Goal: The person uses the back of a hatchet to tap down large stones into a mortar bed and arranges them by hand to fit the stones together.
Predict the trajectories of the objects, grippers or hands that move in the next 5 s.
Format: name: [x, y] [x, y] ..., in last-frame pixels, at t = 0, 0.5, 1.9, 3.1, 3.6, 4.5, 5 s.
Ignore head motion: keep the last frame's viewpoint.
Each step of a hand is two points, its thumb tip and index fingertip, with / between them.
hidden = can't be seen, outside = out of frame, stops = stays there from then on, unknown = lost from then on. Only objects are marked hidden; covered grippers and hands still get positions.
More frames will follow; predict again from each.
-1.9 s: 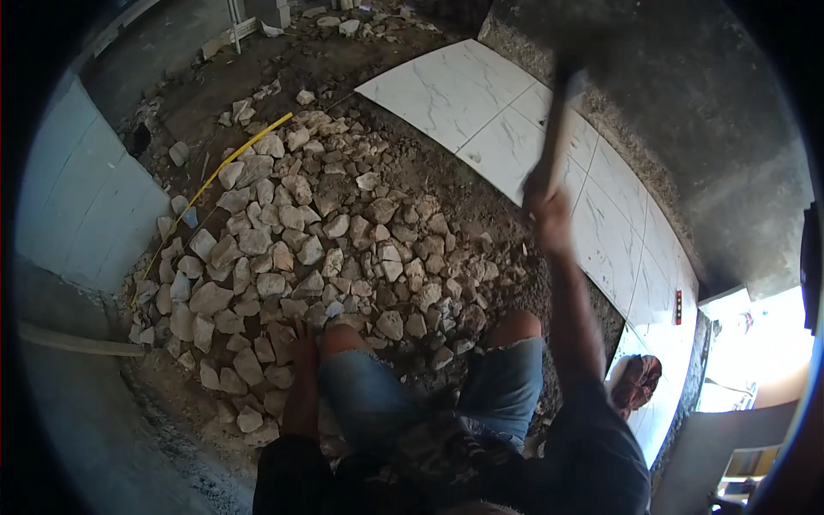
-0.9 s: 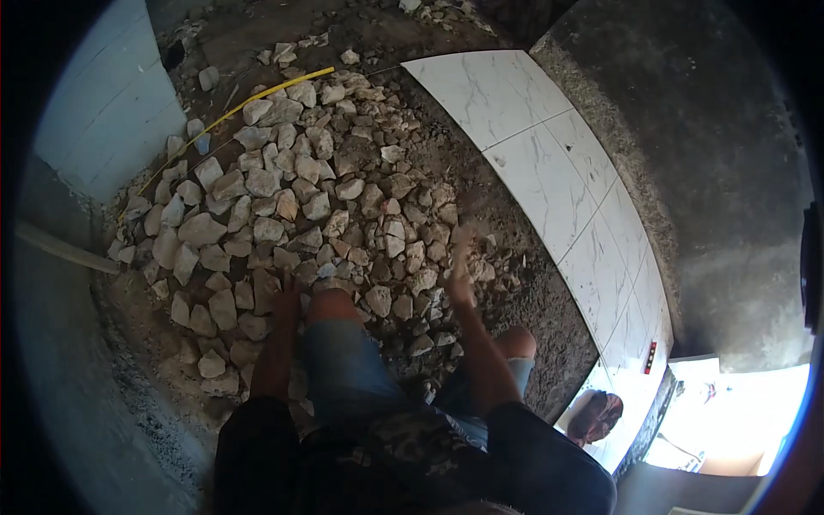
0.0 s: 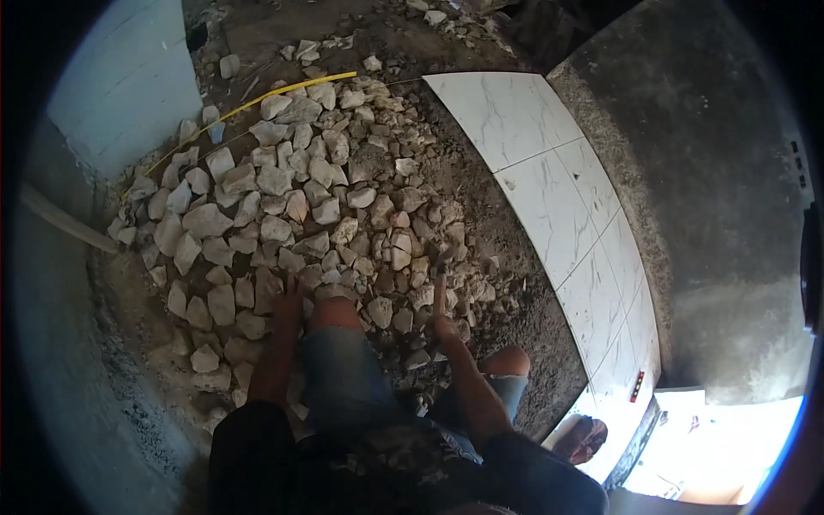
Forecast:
hatchet with wooden handle: [440, 286] [597, 217] [526, 233] [528, 227] [515, 220] [448, 273] [450, 271]
right hand: [436, 310]/[437, 311] [529, 230]/[528, 232] [497, 269]/[496, 272] [488, 258]/[486, 261] [486, 255]/[481, 257] [436, 304]/[439, 305] [429, 302]/[435, 304]

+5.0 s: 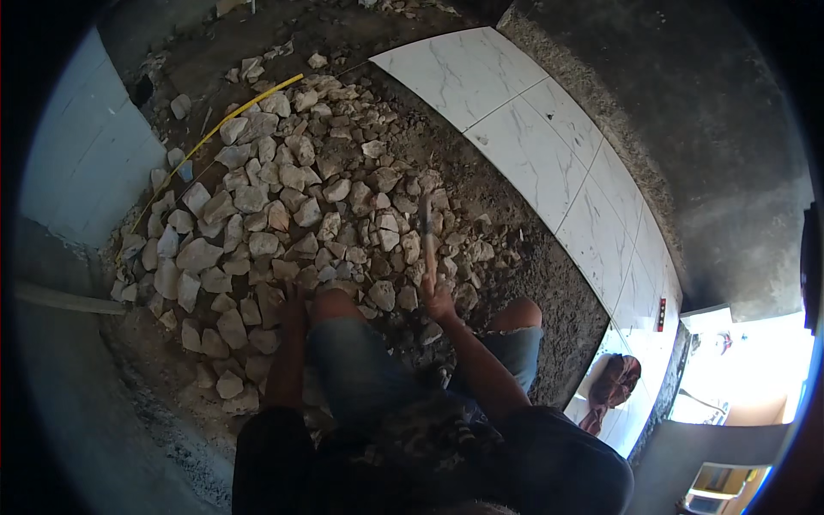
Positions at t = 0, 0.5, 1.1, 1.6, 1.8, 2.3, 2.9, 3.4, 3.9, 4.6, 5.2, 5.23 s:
hatchet with wooden handle: [429, 245] [427, 268] [442, 290] [457, 286] [507, 216] [456, 280] [465, 246] [462, 249] [436, 271] [439, 282] stops
right hand: [417, 280]/[425, 280] [431, 293]/[434, 293] [427, 316]/[433, 308] [453, 303]/[454, 316] [489, 263]/[484, 267] [452, 290]/[446, 301] [455, 269]/[450, 284] [458, 268]/[451, 285] [444, 287]/[452, 285] [449, 227]/[453, 211] [463, 222]/[464, 220] [465, 222]/[467, 220]

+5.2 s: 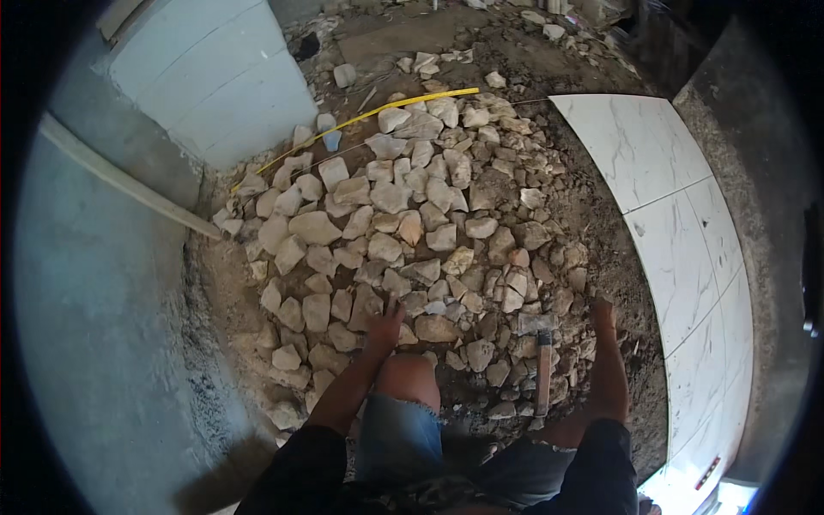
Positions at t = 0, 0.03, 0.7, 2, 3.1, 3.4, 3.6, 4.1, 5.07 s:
hatchet with wooden handle: [543, 360] [543, 360] [538, 352] [563, 387] [551, 394] [553, 394] [552, 394] [562, 401] [620, 235]
left hand: [392, 330]/[400, 303] [391, 331]/[400, 303] [388, 321]/[395, 300] [378, 332]/[392, 300] [312, 496]/[308, 491] [343, 514]/[330, 506] [321, 510]/[315, 502] [433, 493]/[418, 485] [488, 435]/[493, 422]
right hand: [592, 303]/[594, 301] [594, 304]/[596, 303] [528, 386]/[537, 361] [564, 409]/[567, 405] [549, 429]/[562, 414] [544, 429]/[562, 414] [541, 431]/[552, 417] [547, 430]/[549, 420] [612, 279]/[600, 285]

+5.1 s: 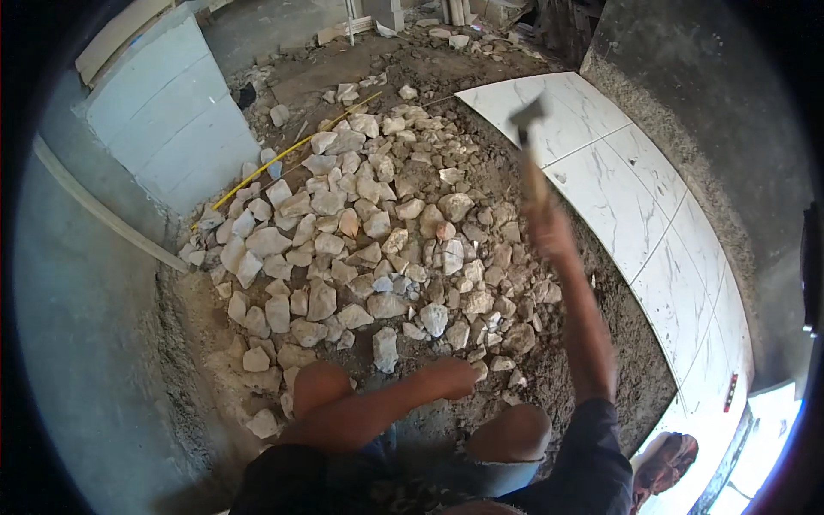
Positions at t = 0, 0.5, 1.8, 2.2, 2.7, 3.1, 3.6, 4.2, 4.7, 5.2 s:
hatchet with wooden handle: [529, 165] [476, 234] [484, 250] [619, 34] [450, 203] [624, 7] [611, 65] [472, 206] [488, 218] [604, 113]
left hand: [463, 389]/[467, 377] [476, 376]/[480, 369] [473, 385]/[471, 380] [476, 397]/[473, 392] [464, 388]/[459, 384] [379, 286]/[370, 271] [334, 298]/[320, 281] [331, 295]/[318, 285] [337, 295]/[325, 287] [328, 298]/[317, 290]
right hand: [533, 202]/[528, 215] [484, 249]/[489, 249] [484, 243]/[487, 244] [511, 91]/[513, 96] [457, 256]/[459, 257] [576, 67]/[579, 82] [570, 106]/[590, 106] [469, 219]/[468, 242] [486, 225]/[487, 231] [515, 133]/[515, 137]

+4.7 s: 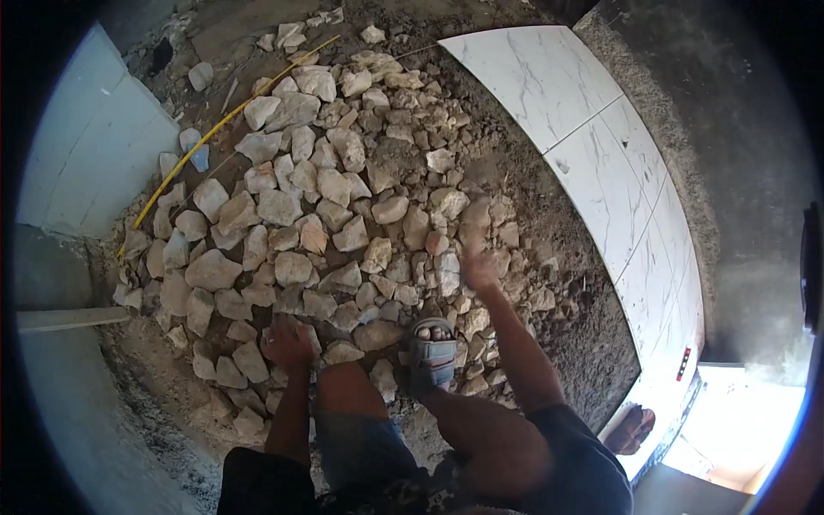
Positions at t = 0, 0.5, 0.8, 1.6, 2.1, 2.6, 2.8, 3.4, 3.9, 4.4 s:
hatchet with wooden handle: [474, 234] [689, 220] [460, 211] [614, 173] [505, 202] [456, 242] [615, 182] [611, 183] [499, 194] [439, 203]
right hand: [474, 246]/[473, 250] [561, 179]/[554, 177] [455, 256]/[456, 265] [526, 213]/[520, 207] [471, 260]/[469, 261] [447, 291]/[446, 299] [517, 215]/[515, 213] [510, 215]/[503, 207] [478, 246]/[472, 248] [431, 245]/[427, 251]

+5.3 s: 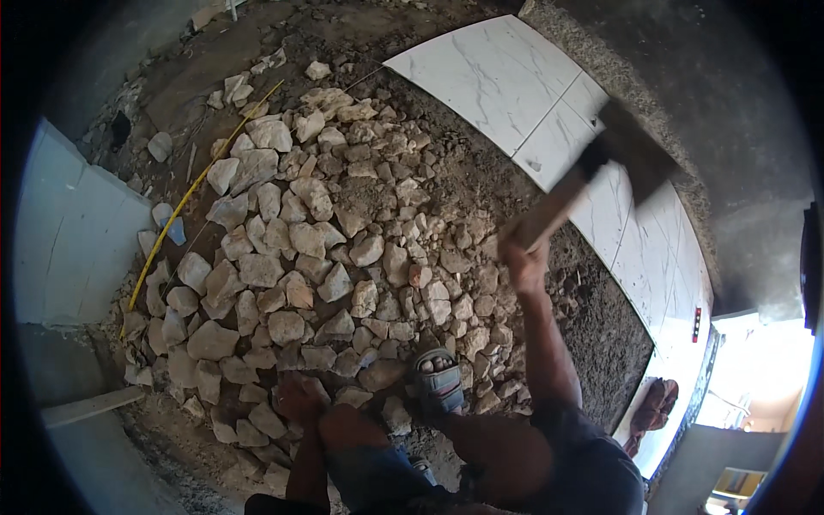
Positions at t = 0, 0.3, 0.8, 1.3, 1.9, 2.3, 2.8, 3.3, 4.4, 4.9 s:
hatchet with wooden handle: [572, 185] [458, 257] [510, 218] [465, 231] [473, 244] [453, 269] [485, 243] [639, 214] [439, 249] [406, 291]
right hand: [500, 242]/[497, 243] [460, 295]/[462, 301] [501, 260]/[494, 260] [483, 263]/[479, 277] [487, 276]/[478, 297] [461, 293]/[459, 295] [487, 278]/[475, 280] [553, 260]/[508, 242] [452, 299]/[450, 317] [428, 322]/[432, 322]

